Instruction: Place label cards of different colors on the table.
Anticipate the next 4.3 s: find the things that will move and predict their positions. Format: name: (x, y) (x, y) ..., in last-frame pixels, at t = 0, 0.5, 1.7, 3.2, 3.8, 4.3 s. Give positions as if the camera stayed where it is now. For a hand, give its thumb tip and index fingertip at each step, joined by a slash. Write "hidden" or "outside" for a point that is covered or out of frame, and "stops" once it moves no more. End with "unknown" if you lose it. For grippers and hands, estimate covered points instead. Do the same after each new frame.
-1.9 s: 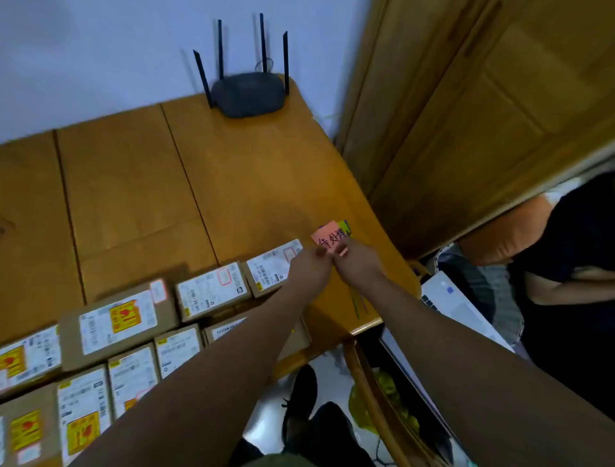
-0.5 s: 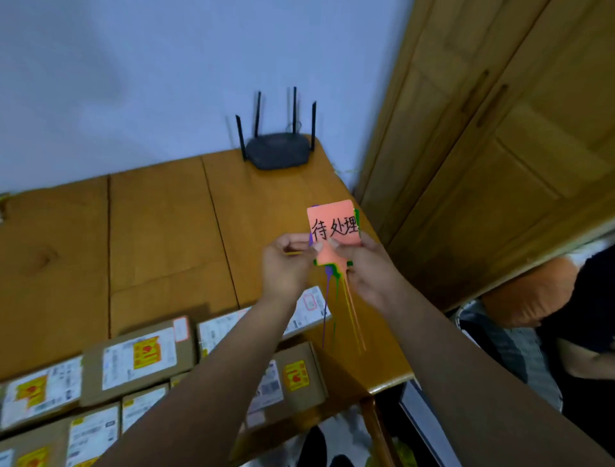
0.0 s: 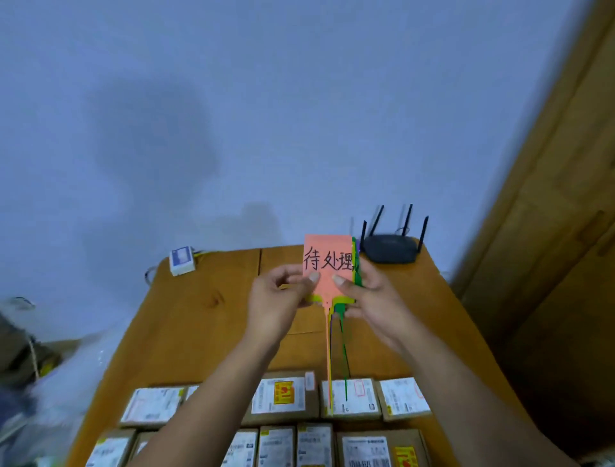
pink label card: (328, 263) (254, 259) (160, 305) (162, 298) stops
yellow label card: (352, 272) (282, 262) (184, 322) (250, 297) (259, 287) (249, 292)
green label card: (357, 272) (293, 258) (194, 320) (263, 296) (310, 292) (304, 303)
purple label card: hidden (294, 241) hidden (264, 289) hidden hidden
left hand: (309, 278)/(308, 273) (243, 286)/(237, 274) (147, 314)/(146, 306) (240, 313)/(241, 315) (252, 300)/(249, 299) (247, 306)/(245, 294)
right hand: (332, 279)/(330, 258) (270, 277)/(270, 260) (181, 324)/(189, 319) (254, 300)/(256, 295) (310, 295)/(311, 290) (305, 305)/(305, 301)

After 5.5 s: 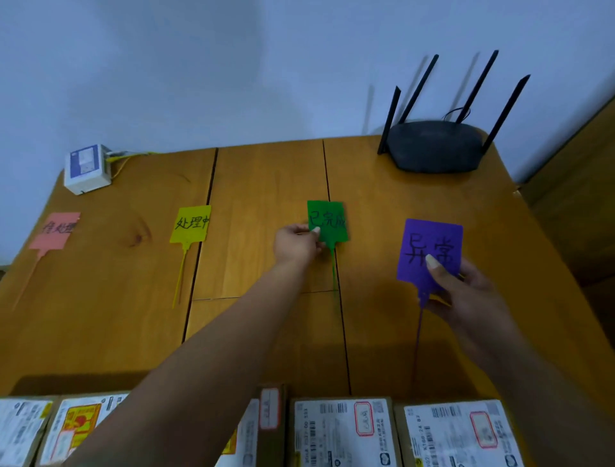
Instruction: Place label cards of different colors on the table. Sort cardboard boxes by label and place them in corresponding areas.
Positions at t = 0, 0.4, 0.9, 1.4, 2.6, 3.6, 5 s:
purple label card: (430, 253) (427, 249) (438, 242) (453, 225) (432, 215) stops
left hand: (316, 229)/(308, 229) (336, 243)/(328, 222) (341, 247)/(336, 227) (445, 248)/(449, 242) (448, 291)/(455, 286) outside unknown
right hand: (429, 260)/(422, 250) (430, 255)/(421, 247) (448, 253)/(438, 245) (473, 235)/(473, 227) (457, 287)/(449, 279) outside unknown

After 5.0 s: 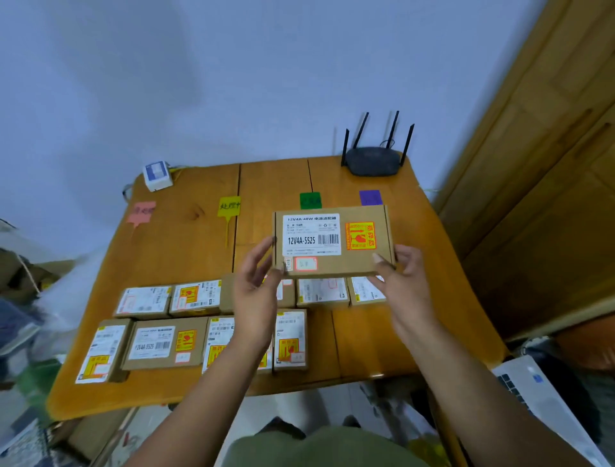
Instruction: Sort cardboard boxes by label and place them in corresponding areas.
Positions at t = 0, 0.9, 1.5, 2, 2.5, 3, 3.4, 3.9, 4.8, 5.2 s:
flat brown power adapter box: (333, 241) (307, 186) (411, 204) (413, 217) stops
small box with white label: (366, 290) (366, 290) (366, 290) (366, 290) (366, 290) (366, 290) (366, 290) (376, 293) (329, 189) (313, 194)
left hand: (283, 268)/(273, 241) (241, 208)/(238, 189) (380, 214)/(376, 205) (394, 223)/(399, 218) (382, 221)/(378, 216) (360, 252)/(364, 249) (367, 281)/(363, 266) (374, 307)/(363, 270) (304, 187)/(296, 169) (284, 193)/(283, 173)
right hand: (373, 257)/(388, 250) (352, 204)/(369, 177) (447, 209)/(455, 208) (442, 212)/(444, 217) (443, 211)/(448, 212) (395, 263)/(397, 260) (394, 281)/(405, 275) (392, 293)/(398, 286) (357, 209)/(359, 190) (328, 231)/(337, 191)

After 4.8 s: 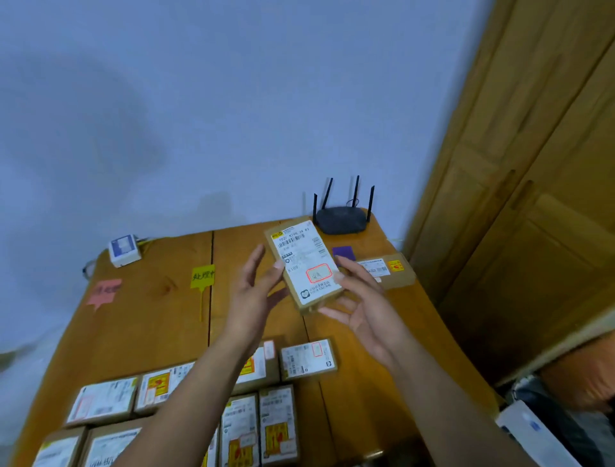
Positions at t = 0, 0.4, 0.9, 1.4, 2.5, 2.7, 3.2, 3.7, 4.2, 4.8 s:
small box with white label: (306, 262) (290, 270) (344, 295) (393, 308) (386, 306) stops
small box with white label: (307, 359) (307, 359) (307, 359) (307, 359) (307, 359) (307, 359) (310, 355) (315, 330) (252, 271) (234, 287)
left hand: (281, 265)/(272, 245) (262, 273)/(259, 251) (324, 295)/(325, 291) (380, 316)/(385, 306) (324, 322)/(317, 313) (308, 334)/(299, 319) (313, 374)/(306, 332) (300, 344)/(310, 306) (237, 289)/(231, 269) (214, 301)/(214, 282)
right hand: (335, 281)/(334, 261) (309, 308)/(314, 266) (358, 307)/(365, 285) (404, 318)/(405, 308) (357, 319)/(358, 305) (330, 343)/(330, 329) (328, 348)/(328, 336) (327, 314)/(325, 299) (270, 296)/(276, 265) (249, 313)/(258, 278)

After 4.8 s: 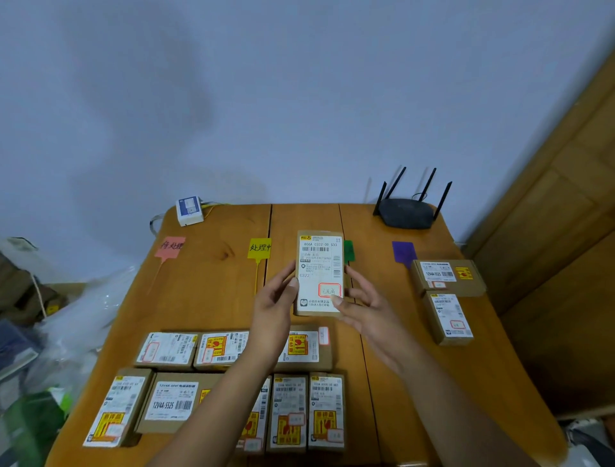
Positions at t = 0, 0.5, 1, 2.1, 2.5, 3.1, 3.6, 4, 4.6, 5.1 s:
small box with white label: (320, 272) (373, 273) (374, 275) (366, 272) stops
long brown box with fragile sticker: (296, 347) (296, 347) (296, 347) (296, 347) (296, 343) (309, 258) (318, 239) (329, 249) (376, 324) (380, 323)
left hand: (296, 283)/(296, 262) (358, 280)/(356, 270) (366, 284)/(365, 277) (280, 351)/(280, 337) (272, 354)/(258, 339) (282, 236)/(265, 199) (284, 227)/(285, 212) (296, 247)/(300, 231) (353, 322)/(349, 316) (365, 320)/(356, 318)
right hand: (331, 302)/(342, 267) (385, 286)/(388, 277) (383, 284)/(382, 282) (327, 349)/(332, 338) (324, 352)/(331, 344) (350, 283)/(371, 258) (349, 257)/(353, 229) (357, 267)/(361, 240) (394, 328)/(393, 318) (399, 329)/(393, 320)

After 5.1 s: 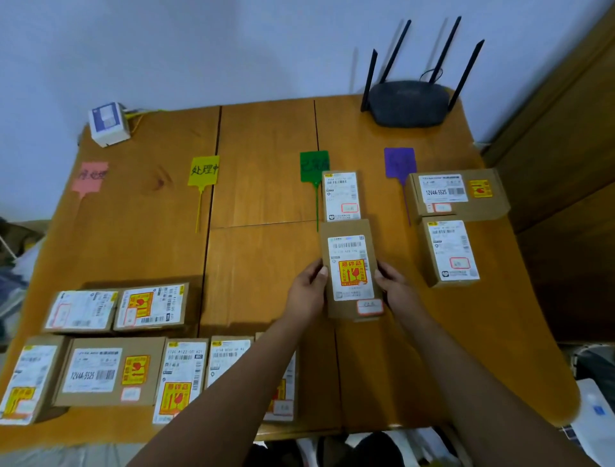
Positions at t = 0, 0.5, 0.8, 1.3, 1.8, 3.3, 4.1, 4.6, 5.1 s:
small box with fragile sticker: (281, 387) (281, 387) (281, 387) (297, 382) (206, 338) (391, 288) (401, 276) stops
left hand: (328, 267)/(322, 260) (273, 297)/(277, 282) (240, 361)/(245, 339) (282, 398)/(283, 368) (161, 347)/(160, 298) (356, 307)/(356, 267) (395, 289)/(389, 271) (352, 291)/(357, 280) (172, 334)/(183, 319)
right hand: (376, 275)/(371, 261) (372, 283)/(376, 268) (297, 357)/(305, 340) (311, 384)/(324, 367) (239, 342)/(245, 316) (412, 304)/(420, 279) (416, 281)/(417, 272) (413, 284)/(419, 264) (217, 327)/(225, 304)

